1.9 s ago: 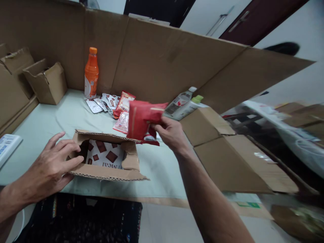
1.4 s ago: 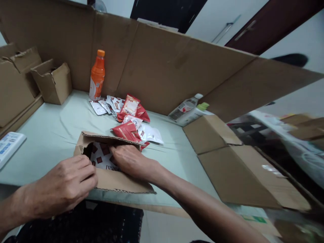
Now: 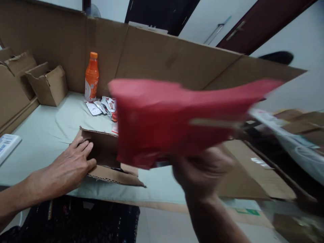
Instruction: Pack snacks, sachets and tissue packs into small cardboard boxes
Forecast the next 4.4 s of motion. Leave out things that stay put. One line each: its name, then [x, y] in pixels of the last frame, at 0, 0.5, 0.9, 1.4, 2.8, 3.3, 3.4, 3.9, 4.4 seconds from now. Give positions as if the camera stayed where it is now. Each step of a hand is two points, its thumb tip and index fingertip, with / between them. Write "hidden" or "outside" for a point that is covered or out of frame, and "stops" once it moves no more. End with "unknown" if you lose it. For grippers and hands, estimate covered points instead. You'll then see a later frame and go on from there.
small cardboard box with clear tape: [109, 159] [106, 162] [104, 165] [104, 156] [111, 159] [106, 161] [107, 162] [107, 158] [109, 153]
red snack bag: [172, 122] [103, 147] [108, 142] [109, 147] [105, 161] [105, 161] [105, 161] [105, 161] hidden
white Meal pouch with brown squares: [146, 131] [146, 131] [146, 131] [146, 131] [183, 129] [98, 148] [101, 147] [104, 149] [110, 152]
left hand: [85, 164]/[90, 167] [79, 168]/[89, 168] [78, 169]/[88, 168] [85, 165]/[91, 161] [77, 167]/[88, 172] [79, 169]/[88, 171] [78, 168]/[87, 171] [72, 166]/[87, 155] [82, 151]/[85, 133]
right hand: [162, 143]/[157, 151] [119, 149]/[115, 155] [128, 150]/[123, 157] [127, 152]/[126, 159] [183, 130]/[175, 129] [106, 153]/[100, 146] [103, 153]/[97, 147] [109, 147]/[98, 142] [133, 136]/[125, 133]

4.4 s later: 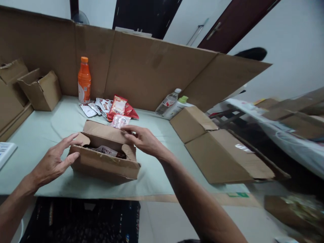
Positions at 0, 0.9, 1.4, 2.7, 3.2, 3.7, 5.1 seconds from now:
small cardboard box with clear tape: [105, 153] [108, 151] [182, 124] [185, 121] stops
small cardboard box with clear tape: [42, 90] [42, 90] hidden [55, 97] [100, 153] [107, 152] [109, 151]
red snack bag with printed front: [131, 111] [131, 111] [131, 111] [131, 111] [131, 111] [127, 110] [157, 140]
left hand: [79, 153]/[81, 135] [84, 148]/[91, 137] [97, 156]/[99, 147] [54, 103]/[28, 92] [74, 159]/[70, 129] [80, 166]/[75, 135] [82, 165]/[88, 139]
right hand: [127, 135]/[120, 132] [125, 176]/[115, 153] [182, 130]/[186, 125] [113, 163]/[109, 153] [130, 137]/[127, 134] [123, 112]/[127, 106] [158, 140]/[162, 141]

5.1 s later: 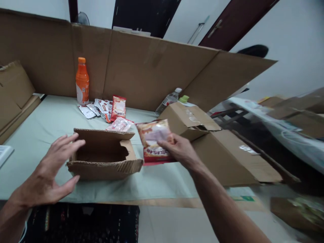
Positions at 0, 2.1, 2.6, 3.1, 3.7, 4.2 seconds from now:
small cardboard box with clear tape: [104, 155] [111, 168] [108, 168] [103, 164] [106, 164] [133, 163]
red snack bag with printed front: [155, 142] [105, 170] [105, 170] [105, 170] hidden hidden
red snack bag with pale picture: [118, 107] [151, 80] [99, 158] [99, 161] hidden hidden
left hand: [76, 170]/[82, 144] [85, 177]/[91, 183] [84, 177]/[88, 186] [70, 169]/[75, 153] [78, 163]/[87, 154] [105, 158]/[116, 147]
right hand: [156, 143]/[160, 143] [145, 93]/[150, 94] [118, 165]/[112, 162] [125, 143]/[121, 134] [125, 193]/[118, 161] [150, 181]/[144, 160]

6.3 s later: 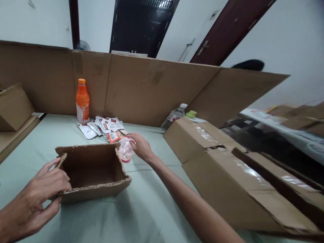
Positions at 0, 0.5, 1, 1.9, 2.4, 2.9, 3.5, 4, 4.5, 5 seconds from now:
small plain cardboard box: [94, 172] [90, 203] outside outside outside outside [88, 240] [93, 216] [96, 200] outside
pink and clear snack packet: [126, 149] [123, 150] [123, 150] [123, 150] [116, 147] [131, 182] [97, 208] [97, 208] [97, 208] hidden
white sachet with brown squares: [111, 124] [107, 122] [149, 130] [95, 225] [95, 225] [95, 225] [95, 225] [95, 225] [95, 225] hidden
white sachet with brown squares: hidden hidden [101, 125] [101, 125] [101, 125] [101, 125] [101, 125] [100, 124] [109, 106] [82, 194]
right hand: [131, 141]/[125, 137] [115, 130]/[117, 127] [166, 129]/[161, 134] [115, 217]/[97, 211] [126, 151]/[119, 146] [139, 187]/[127, 187] [108, 160]/[97, 162] [96, 131]/[98, 127] [107, 109]/[105, 108] [100, 198]/[96, 204]

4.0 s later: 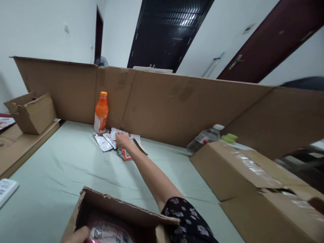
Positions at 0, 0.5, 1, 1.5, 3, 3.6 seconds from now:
small plain cardboard box: [122, 242] [121, 229] outside [122, 241] [106, 233] [207, 193]
white sachet with brown squares: [117, 134] [133, 118] [103, 220] [106, 227] hidden hidden
right hand: [113, 142]/[115, 137] [131, 122]/[128, 120] [127, 234]/[120, 239] [115, 213]/[115, 215] outside/[131, 229] [228, 213]/[227, 195]

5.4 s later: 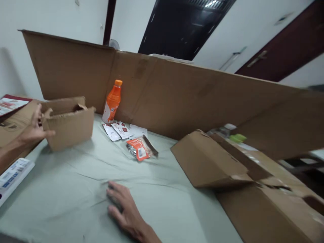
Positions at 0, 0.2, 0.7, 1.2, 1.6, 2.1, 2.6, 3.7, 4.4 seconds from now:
small cardboard box with torn flaps: [68, 124] [104, 173] [170, 224] [155, 213] [152, 211] outside outside [137, 204] [139, 203]
orange and white snack pouch: [141, 148] [141, 148] [141, 148] [137, 144] [151, 145] outside hidden [139, 192] [149, 221]
left hand: [59, 139]/[46, 110] [78, 179]/[76, 140] [114, 229]/[150, 217] [112, 226]/[130, 234] [107, 220]/[123, 228] outside/[321, 201] unknown
right hand: [110, 205]/[107, 190] [147, 196]/[148, 177] outside [132, 155]/[140, 137] [147, 148]/[149, 146] outside unknown

